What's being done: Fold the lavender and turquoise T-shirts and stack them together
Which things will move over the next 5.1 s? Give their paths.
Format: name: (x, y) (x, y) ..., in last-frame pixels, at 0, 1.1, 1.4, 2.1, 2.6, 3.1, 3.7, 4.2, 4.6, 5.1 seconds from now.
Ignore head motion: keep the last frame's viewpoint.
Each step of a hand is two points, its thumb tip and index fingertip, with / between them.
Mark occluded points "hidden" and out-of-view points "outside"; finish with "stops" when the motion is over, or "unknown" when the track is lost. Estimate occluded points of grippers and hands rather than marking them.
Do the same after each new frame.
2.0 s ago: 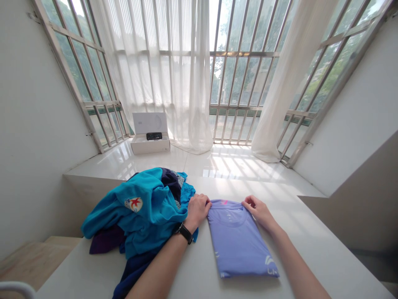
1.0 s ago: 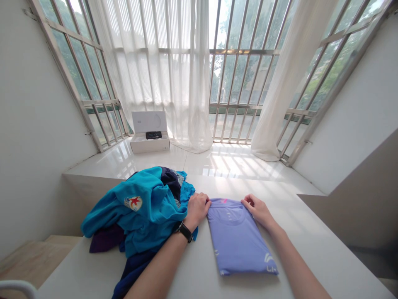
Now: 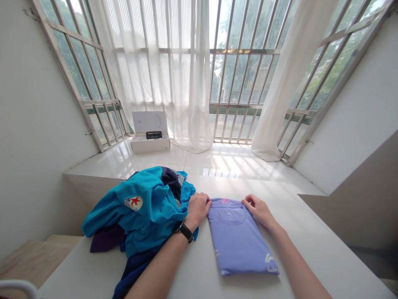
lavender T-shirt: (239, 237) (239, 237) (239, 237) (239, 234) (260, 218) (280, 210) (283, 203) (291, 203) stops
turquoise T-shirt with white lettering: (138, 208) (138, 208) (138, 208) (138, 208) (138, 208) (138, 208) (138, 208) (138, 208) (137, 213) (184, 238)
left hand: (210, 201)/(210, 204) (211, 202)/(210, 204) (210, 201)/(210, 203) (211, 201)/(211, 202) (210, 201)/(210, 202) (210, 202)/(211, 204) (211, 204)/(212, 205) (217, 210)/(220, 208) (161, 204)/(166, 202) (239, 179)/(233, 188)
right hand: (243, 200)/(246, 204) (243, 200)/(246, 204) (243, 200)/(246, 204) (217, 241)/(229, 219) (246, 226)/(253, 210) (267, 218)/(277, 207) (274, 209)/(290, 204) (275, 207)/(290, 202) (282, 201)/(288, 194) (223, 251)/(211, 223)

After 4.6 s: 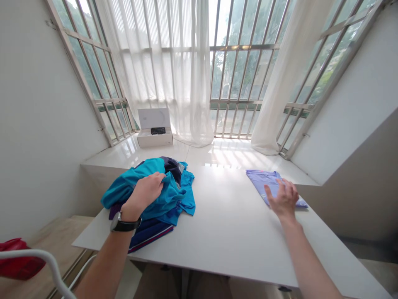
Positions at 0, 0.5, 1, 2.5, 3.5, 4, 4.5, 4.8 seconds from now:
turquoise T-shirt with white lettering: (144, 191) (179, 200) (191, 194) (218, 211) (216, 211) (229, 213) (226, 215) (216, 223)
left hand: (163, 183)/(168, 182) (220, 157)/(217, 164) (192, 155)/(189, 161) (202, 188)/(201, 190) (201, 184)/(201, 181) (212, 219)/(223, 227) (218, 225)/(226, 215) (213, 192)/(215, 196)
right hand: (268, 184)/(275, 179) (209, 211)/(202, 195) (232, 179)/(226, 186) (256, 172)/(250, 175) (251, 177)/(256, 181) (257, 174)/(252, 175) unknown

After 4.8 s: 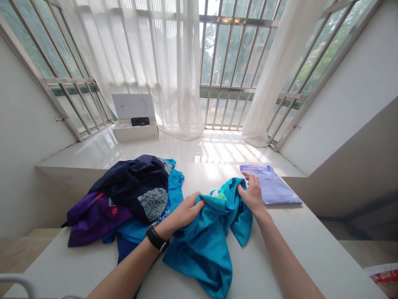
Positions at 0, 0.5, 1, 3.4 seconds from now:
turquoise T-shirt with white lettering: (210, 234) (214, 232) (215, 232) outside
left hand: (206, 201)/(209, 204) (222, 228)/(224, 214) (203, 204)/(204, 182) (79, 275)/(105, 247)
right hand: (237, 181)/(241, 175) (211, 199)/(209, 199) (227, 218)/(216, 213) unknown

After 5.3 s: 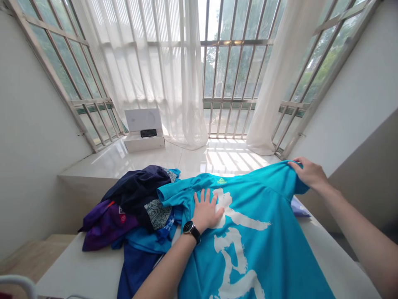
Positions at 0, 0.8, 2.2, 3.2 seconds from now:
left hand: (224, 208)/(217, 194) (179, 198)/(178, 184) (157, 170)/(158, 168) (205, 173)/(205, 169)
right hand: (288, 163)/(289, 164) (220, 202)/(219, 200) (221, 203)/(219, 202) (218, 205)/(218, 201)

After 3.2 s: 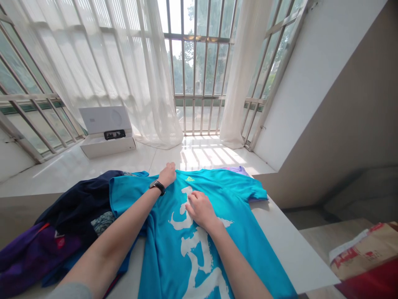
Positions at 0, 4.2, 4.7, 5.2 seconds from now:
turquoise T-shirt with white lettering: (202, 233) hidden hidden (191, 257)

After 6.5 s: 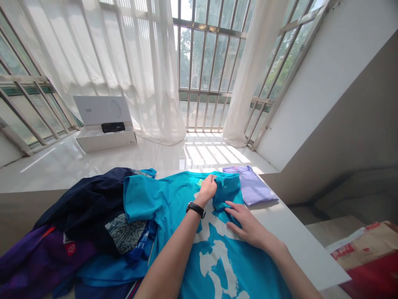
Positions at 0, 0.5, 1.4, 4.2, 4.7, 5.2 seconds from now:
turquoise T-shirt with white lettering: (208, 241) (209, 236) (209, 236) (215, 257) (215, 261) (206, 250)
left hand: (214, 177)/(217, 178) (209, 182)/(213, 172) (204, 182)/(210, 178) (236, 218)/(244, 216) (233, 213)/(241, 216) (226, 199)/(224, 190)
right hand: (227, 221)/(223, 212) (228, 194)/(226, 197) (222, 207)/(215, 199) unknown

